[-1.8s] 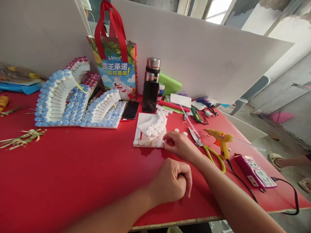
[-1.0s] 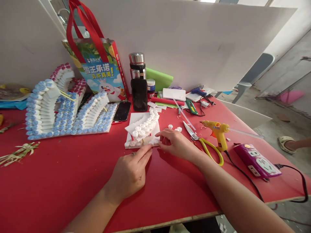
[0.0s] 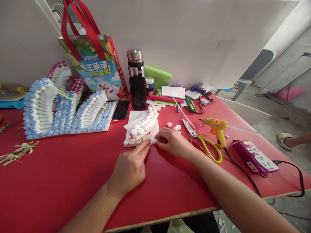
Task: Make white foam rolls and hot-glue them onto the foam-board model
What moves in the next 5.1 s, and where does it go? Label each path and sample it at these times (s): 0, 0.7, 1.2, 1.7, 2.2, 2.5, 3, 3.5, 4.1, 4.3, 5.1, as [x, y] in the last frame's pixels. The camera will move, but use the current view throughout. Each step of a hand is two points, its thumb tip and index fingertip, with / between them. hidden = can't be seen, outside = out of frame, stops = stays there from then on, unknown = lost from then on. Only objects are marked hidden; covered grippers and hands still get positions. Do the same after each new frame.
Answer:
left hand: [138, 159]/[152, 143] [138, 157]/[153, 143] [138, 157]/[154, 142] [136, 158]/[147, 161] [140, 159]/[150, 161] [140, 160]/[151, 163] [142, 162]/[152, 166] [144, 164]/[153, 167] [137, 157]/[151, 146] [137, 157]/[152, 142] [154, 173]/[167, 167]
right hand: [159, 143]/[157, 142] [166, 132]/[162, 133] [160, 142]/[156, 137] [160, 142]/[158, 139] [167, 133]/[162, 132] [175, 123]/[171, 123] [171, 127]/[167, 126] [168, 128]/[168, 139] [165, 138]/[157, 135] [164, 139]/[156, 135] [179, 121]/[174, 119]

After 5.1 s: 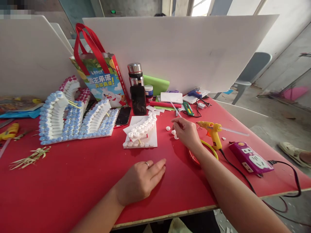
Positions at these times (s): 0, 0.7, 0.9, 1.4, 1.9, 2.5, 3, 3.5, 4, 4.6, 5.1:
small white foam roll: hidden hidden hidden hidden hidden [176, 124] [163, 136] stops
left hand: [153, 173]/[165, 167] [149, 157]/[155, 144] [149, 156]/[155, 144] [162, 140]/[170, 130] [171, 157]/[179, 155] [164, 143]/[169, 134] [164, 138]/[164, 132] [163, 143]/[168, 135] [162, 142]/[168, 132] [162, 143]/[169, 134] [161, 141]/[167, 137]
right hand: [176, 125]/[171, 123] [178, 124]/[173, 122] [177, 124]/[172, 123] [185, 125]/[183, 127] [181, 130]/[174, 125] [177, 127]/[177, 124] [167, 140]/[165, 134] [165, 140]/[164, 144] [163, 142]/[163, 142] [163, 141]/[170, 144] [162, 141]/[167, 145]

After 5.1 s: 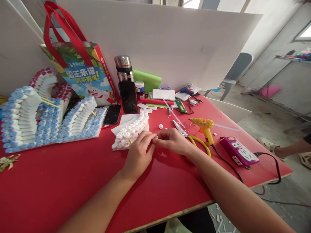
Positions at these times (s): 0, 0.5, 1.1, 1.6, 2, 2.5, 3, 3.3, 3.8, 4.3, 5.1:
yellow hot glue gun: [205, 126] [205, 126] [210, 121] [185, 134] [183, 136] stops
small white foam roll: [155, 138] [157, 139] [154, 137] [150, 134] [151, 134] stops
left hand: [154, 142]/[159, 136] [159, 140]/[160, 138] [153, 138]/[157, 133] [149, 135]/[150, 135] [150, 134]/[150, 136] stops
right hand: [154, 141]/[160, 145] [214, 141]/[217, 139] [201, 126]/[200, 128] [180, 140]/[178, 148] [180, 142]/[182, 153] [178, 142]/[182, 155] [178, 143]/[182, 155] [177, 143]/[182, 155] [179, 143]/[181, 154] [179, 143]/[182, 155] [179, 143]/[185, 156]

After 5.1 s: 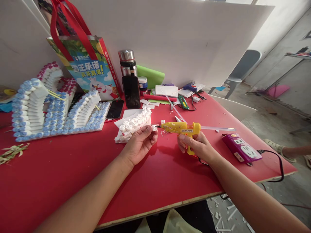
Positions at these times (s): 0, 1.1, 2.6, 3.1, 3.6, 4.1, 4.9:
yellow hot glue gun: [185, 130] [184, 130] [203, 119] stops
small white foam roll: [155, 128] [153, 126] [156, 129] [156, 130] [157, 126] [148, 131] [148, 136]
left hand: [152, 127]/[153, 131] [151, 126]/[151, 127] [155, 132]/[156, 132] [156, 133]/[157, 131] [156, 134]/[157, 131] [157, 163]/[160, 164] [140, 143]/[145, 141]
right hand: [180, 136]/[186, 149] [180, 137]/[185, 149] [198, 145]/[200, 135] [158, 134]/[158, 131] [160, 131]/[160, 126] [149, 133]/[150, 130] [150, 136]/[151, 136]

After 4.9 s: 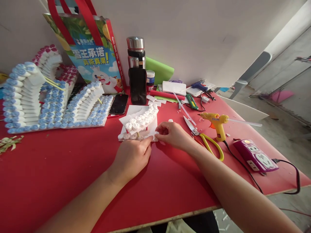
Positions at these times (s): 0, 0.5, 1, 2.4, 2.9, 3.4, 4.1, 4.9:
right hand: [158, 136]/[158, 136] [163, 133]/[158, 130] [159, 137]/[155, 133] [160, 136]/[156, 133] [159, 138]/[156, 136] [160, 138]/[156, 135] [159, 139]/[157, 136] [167, 132]/[162, 128]

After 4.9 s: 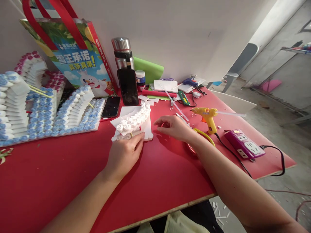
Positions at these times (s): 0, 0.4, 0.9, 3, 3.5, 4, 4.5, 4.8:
left hand: [141, 140]/[145, 137] [142, 141]/[146, 138] [155, 152]/[158, 148] [158, 159]/[164, 153] [143, 141]/[148, 137] stops
right hand: [159, 130]/[155, 127] [156, 136]/[151, 134] [154, 139]/[152, 134] [152, 141]/[153, 136] [154, 140]/[154, 135] [155, 135]/[152, 134] [154, 137]/[153, 134] [152, 139]/[153, 135]

